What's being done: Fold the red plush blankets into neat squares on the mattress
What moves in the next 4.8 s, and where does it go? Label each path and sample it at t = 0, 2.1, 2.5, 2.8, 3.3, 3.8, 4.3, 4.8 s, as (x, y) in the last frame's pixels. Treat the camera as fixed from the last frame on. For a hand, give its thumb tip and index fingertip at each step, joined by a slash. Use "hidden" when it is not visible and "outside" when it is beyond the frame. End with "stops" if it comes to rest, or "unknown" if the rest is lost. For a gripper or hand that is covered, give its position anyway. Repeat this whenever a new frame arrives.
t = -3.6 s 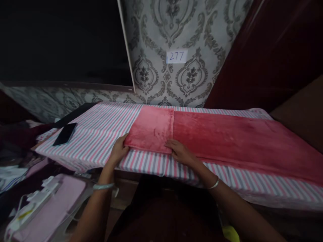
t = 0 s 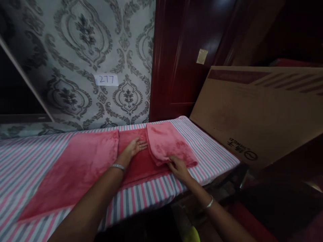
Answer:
red plush blanket: (129, 158) (125, 162) (124, 162) (125, 162) (124, 167) (123, 167) (121, 163) (123, 158)
left hand: (141, 137)/(143, 139) (134, 133)/(133, 124) (145, 129)/(143, 123) (146, 130)/(141, 125) (147, 136)/(142, 130) (147, 136)/(141, 130) (147, 135)/(142, 129) (158, 151)/(154, 141)
right hand: (169, 162)/(165, 159) (153, 176)/(143, 167) (159, 144)/(159, 136) (156, 127)/(158, 122) (157, 132)/(157, 128) (157, 132)/(157, 129) (157, 132)/(157, 128) (158, 147)/(158, 139)

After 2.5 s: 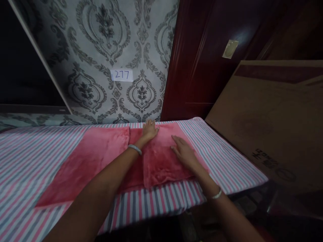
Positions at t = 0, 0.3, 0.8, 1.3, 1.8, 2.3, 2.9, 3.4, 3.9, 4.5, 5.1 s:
left hand: (157, 128)/(155, 121) (157, 129)/(153, 123) (158, 135)/(153, 128) (158, 135)/(152, 128) (158, 134)/(153, 128) (169, 153)/(165, 141) (160, 164)/(161, 154) (157, 178)/(159, 163) (156, 183)/(157, 165) (154, 178)/(155, 169) (154, 177)/(151, 174)
right hand: (171, 146)/(171, 137) (168, 127)/(170, 121) (168, 132)/(169, 128) (168, 132)/(169, 128) (168, 131)/(169, 127) (170, 148)/(169, 140) (171, 148)/(171, 140) (171, 147)/(170, 140) (171, 148)/(171, 140) (180, 147)/(178, 139) (195, 172)/(190, 166)

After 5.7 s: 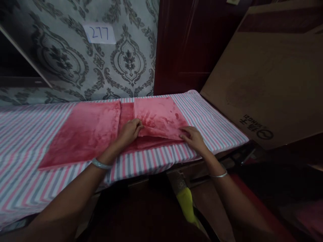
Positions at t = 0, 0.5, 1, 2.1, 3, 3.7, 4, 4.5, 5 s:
left hand: (142, 126)/(141, 128) (147, 139)/(147, 133) (141, 138)/(143, 140) (142, 145)/(143, 145) (141, 146)/(142, 149) (139, 150)/(140, 153) (130, 136)/(135, 128) (118, 105)/(118, 100) (124, 110)/(122, 105)
right hand: (180, 134)/(178, 129) (180, 133)/(178, 132) (185, 136)/(181, 135) (187, 138)/(184, 135) (146, 135)/(143, 125) (137, 134)/(134, 125) stops

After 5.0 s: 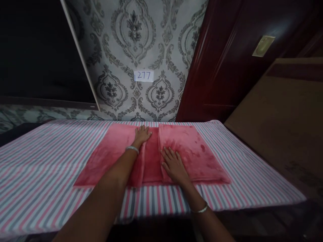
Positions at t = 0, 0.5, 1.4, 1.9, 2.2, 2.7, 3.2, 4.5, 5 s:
left hand: (151, 132)/(148, 127) (148, 130)/(147, 128) (144, 124)/(145, 123) (145, 126)/(145, 121) (151, 138)/(149, 131) (151, 147)/(150, 138) (152, 156)/(152, 145) (94, 165)/(85, 154) (119, 169)/(119, 156)
right hand: (163, 162)/(160, 151) (163, 162)/(160, 151) (163, 163)/(160, 151) (164, 162)/(161, 151) (164, 162)/(161, 151) (160, 168)/(160, 155) (160, 168)/(160, 156) (124, 154)/(123, 145) unknown

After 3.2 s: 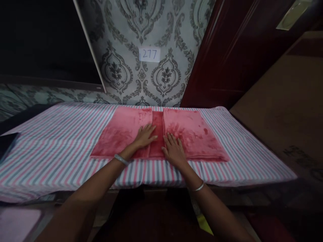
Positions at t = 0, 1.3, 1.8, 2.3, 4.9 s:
red plush blanket: (157, 134) (158, 136) (160, 133) (187, 128) (147, 140)
left hand: (155, 137)/(156, 127) (105, 140)/(96, 131) (127, 144)/(127, 132) (152, 133)/(149, 128) unknown
right hand: (163, 147)/(163, 137) (130, 133)/(129, 125) unknown

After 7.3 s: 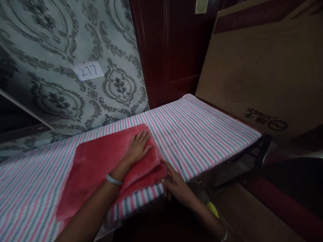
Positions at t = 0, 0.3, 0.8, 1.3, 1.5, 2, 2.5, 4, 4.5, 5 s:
red plush blanket: (111, 168) (114, 169) (118, 167) (121, 166) (120, 168) (117, 167) (116, 169) (119, 168) stops
left hand: (150, 146)/(150, 135) (152, 146)/(152, 135) (115, 170)/(117, 156) (98, 191)/(99, 176) (97, 192)/(99, 176) (100, 192)/(99, 176) (110, 197)/(112, 180) (104, 160)/(112, 148) (119, 155)/(120, 144) (119, 154)/(119, 143)
right hand: (158, 180)/(159, 161) (160, 181)/(160, 162) (162, 173)/(156, 156) (165, 173)/(157, 164) (165, 175)/(157, 167) (128, 183)/(119, 170) (136, 193)/(125, 183) (114, 185)/(106, 172) (131, 211)/(119, 196) (127, 158)/(124, 147)

